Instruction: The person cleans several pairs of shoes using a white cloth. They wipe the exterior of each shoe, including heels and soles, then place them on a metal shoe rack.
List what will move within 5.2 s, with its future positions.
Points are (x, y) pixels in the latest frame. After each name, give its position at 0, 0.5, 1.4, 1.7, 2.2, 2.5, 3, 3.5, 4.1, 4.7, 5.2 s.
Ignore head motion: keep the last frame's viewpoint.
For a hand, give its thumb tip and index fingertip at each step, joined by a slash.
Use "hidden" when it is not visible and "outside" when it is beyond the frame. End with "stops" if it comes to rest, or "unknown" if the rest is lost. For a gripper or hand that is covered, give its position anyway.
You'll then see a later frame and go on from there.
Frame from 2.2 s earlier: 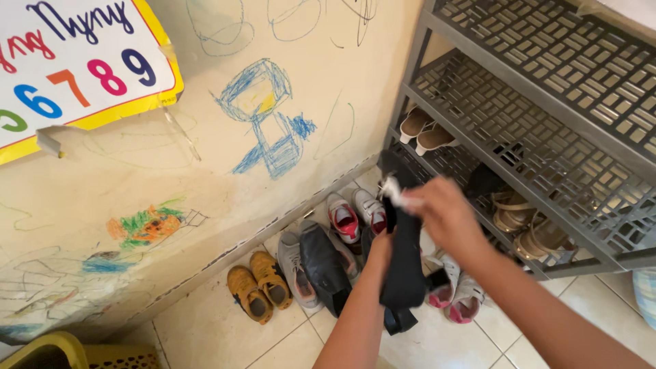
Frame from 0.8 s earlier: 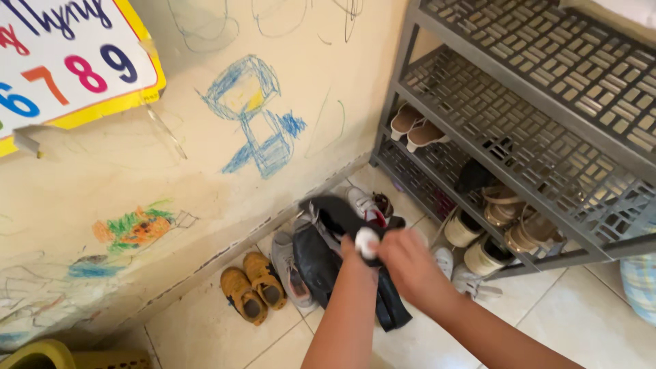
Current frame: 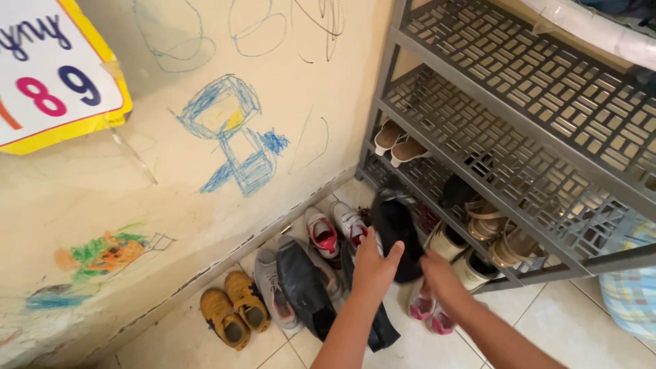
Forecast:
black pointed high-heeled shoe: (396, 232) (426, 182) (431, 174) (433, 169) (430, 174) stops
white cloth: hidden hidden hidden hidden hidden hidden hidden hidden (414, 240) (354, 233) (466, 205)
black leather dress shoe: (371, 307) (371, 307) (371, 307) (371, 307) (371, 307) (342, 275) (320, 270) (281, 290) (316, 261) (289, 316) (317, 292)
left hand: (395, 244)/(366, 230) (425, 211)/(410, 194) (422, 210)/(417, 189) (420, 221)/(413, 205) (401, 281)/(397, 266) (373, 315)/(378, 321) (376, 303)/(363, 292) (367, 295)/(365, 287) (371, 230)/(379, 235) (352, 238)/(369, 247) (322, 271)/(361, 270)
right hand: (424, 260)/(417, 259) (434, 198)/(427, 202) (429, 174)/(437, 159) (429, 175)/(443, 160) (428, 218)/(430, 202) (401, 286)/(393, 282) (379, 300)/(377, 302) (383, 294)/(388, 290) (413, 212)/(411, 213) (391, 251)/(354, 236) (475, 213)/(473, 192)

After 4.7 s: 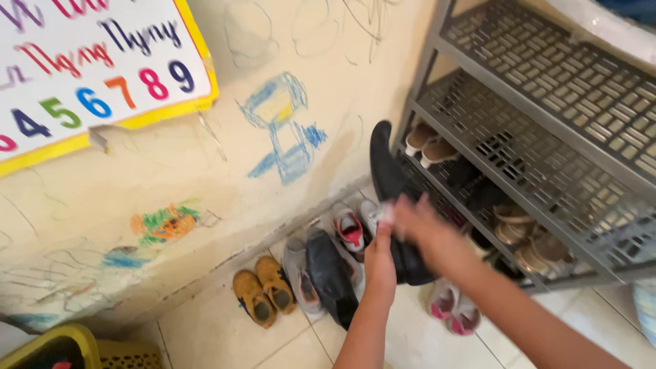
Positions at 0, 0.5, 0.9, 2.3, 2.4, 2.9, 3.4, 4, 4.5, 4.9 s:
white cloth: (387, 215) (499, 195) (430, 218) (445, 220) (408, 206) (443, 173) (374, 321) (433, 261) hidden hidden
black leather dress shoe: (397, 200) (385, 221) (408, 209) (396, 222) (408, 222) (394, 266) (356, 259) (354, 255) (401, 208) (451, 255)
left hand: (382, 224)/(396, 236) (354, 251)/(391, 253) (369, 235)/(400, 235) (365, 259)/(355, 224) (367, 260)/(363, 226) (364, 276)/(364, 257) (352, 261)/(359, 258) (346, 267)/(344, 258) (392, 259)/(374, 220) (382, 204)/(391, 168)
right hand: (423, 234)/(388, 217) (508, 203)/(507, 182) (414, 230)/(428, 204) (443, 230)/(432, 215) (421, 232)/(414, 219) (451, 186)/(437, 179) (402, 339)/(387, 332) (426, 264)/(426, 260) (417, 255)/(416, 254) (429, 196)/(428, 184)

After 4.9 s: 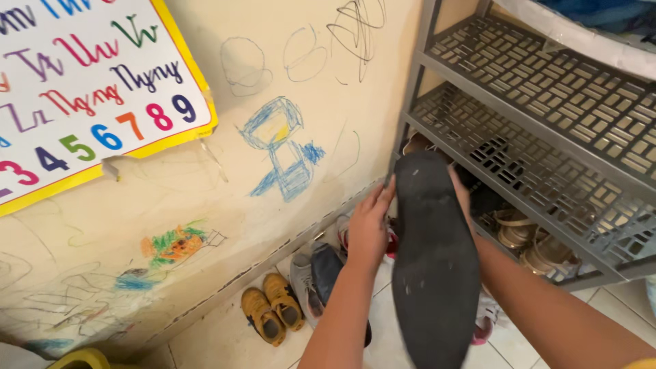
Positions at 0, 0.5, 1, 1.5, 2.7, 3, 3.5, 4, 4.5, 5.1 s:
black leather dress shoe: (435, 261) (459, 258) (483, 224) (360, 168) (381, 165) (398, 166) (398, 199) (425, 195) (391, 223) (412, 233)
left hand: (374, 215)/(379, 180) (362, 179)/(368, 176) (370, 181)/(364, 169) (391, 219)/(382, 212) (368, 188)/(385, 189) (401, 209)/(393, 203) (380, 232)/(360, 218) (379, 239)/(355, 210) (379, 286)/(370, 267) (408, 276)/(396, 278)
right hand: (421, 203)/(419, 192) (417, 210)/(416, 198) (417, 220)/(415, 210) (434, 223)/(439, 225) (416, 192)/(433, 176) (413, 195)/(418, 167) (424, 213)/(419, 214) (423, 218)/(432, 191) (409, 292)/(405, 286) (431, 294)/(433, 298)

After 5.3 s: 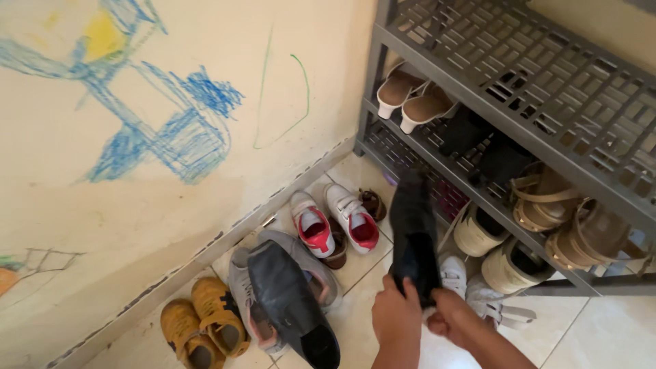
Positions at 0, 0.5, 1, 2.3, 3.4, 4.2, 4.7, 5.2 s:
white cloth: hidden (429, 227) (435, 224) (432, 292) hidden (508, 180) outside (431, 141)
black leather dress shoe: (414, 238) (433, 204) (444, 201) stops
black leather dress shoe: (291, 303) (291, 303) (291, 303) (367, 243) hidden outside outside outside
left hand: (407, 280)/(389, 276) (421, 241)/(415, 225) (413, 232)/(401, 214) (330, 233)/(323, 203) outside/(557, 100) (296, 266)/(394, 234) (348, 303)/(419, 298) (350, 271)/(429, 261)
right hand: (433, 293)/(433, 301) (436, 215)/(435, 220) (443, 203)/(438, 211) (420, 278)/(424, 275) (495, 189)/(439, 192) (570, 194)/(584, 149) (398, 362)/(404, 347) (474, 123)/(486, 115)

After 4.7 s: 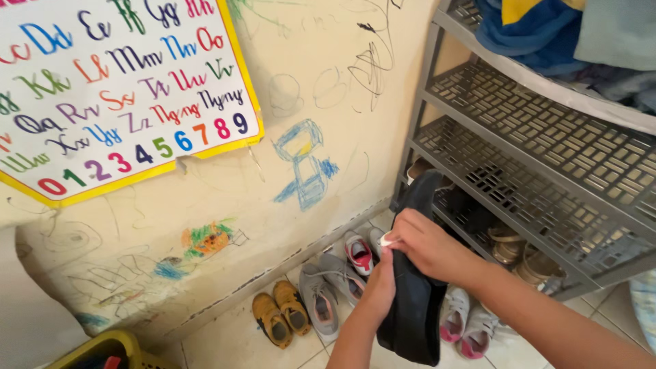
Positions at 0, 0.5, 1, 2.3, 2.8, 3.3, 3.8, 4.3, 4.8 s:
white cloth: (388, 240) (410, 191) (412, 213) (402, 231) (450, 236) (413, 246) (415, 266) (448, 180) (429, 246)
black leather dress shoe: (415, 272) (424, 264) (415, 259) (402, 243) (376, 241) (402, 239) (395, 233) (411, 274) (369, 252)
left hand: (383, 248)/(412, 259) (385, 233)/(417, 243) (373, 235)/(413, 247) (367, 224)/(397, 233) (335, 233)/(371, 223) (363, 226)/(404, 227) (357, 228)/(395, 226) (405, 260)/(435, 270) (365, 239)/(395, 225)
right hand: (398, 236)/(399, 229) (420, 187)/(423, 185) (419, 212)/(420, 201) (402, 240)/(398, 227) (453, 250)/(459, 238) (420, 256)/(409, 237) (436, 291)/(430, 295) (458, 185)/(458, 177) (453, 252)/(450, 248)

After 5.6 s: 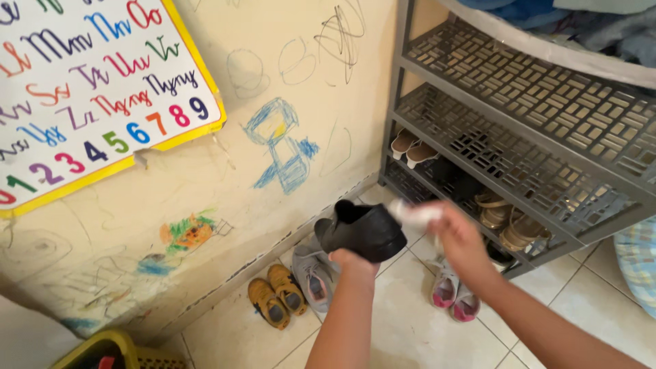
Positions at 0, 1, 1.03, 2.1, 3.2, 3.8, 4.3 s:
white cloth: (415, 214) (464, 218) (466, 223) (431, 221) hidden hidden hidden
black leather dress shoe: (359, 232) (409, 218) (409, 216) (468, 174) (410, 137) (426, 170) (384, 196)
left hand: (328, 244)/(349, 218) (361, 211)/(395, 209) (359, 208)/(392, 207) (380, 194)/(371, 144) (367, 200)/(364, 193) (381, 186)/(407, 171) (365, 233)/(363, 239)
right hand: (423, 224)/(409, 213) (473, 206)/(463, 199) (469, 209)/(459, 205) (420, 199)/(419, 186) (421, 198)/(423, 189) (413, 207)/(410, 188) (386, 253)/(394, 237)

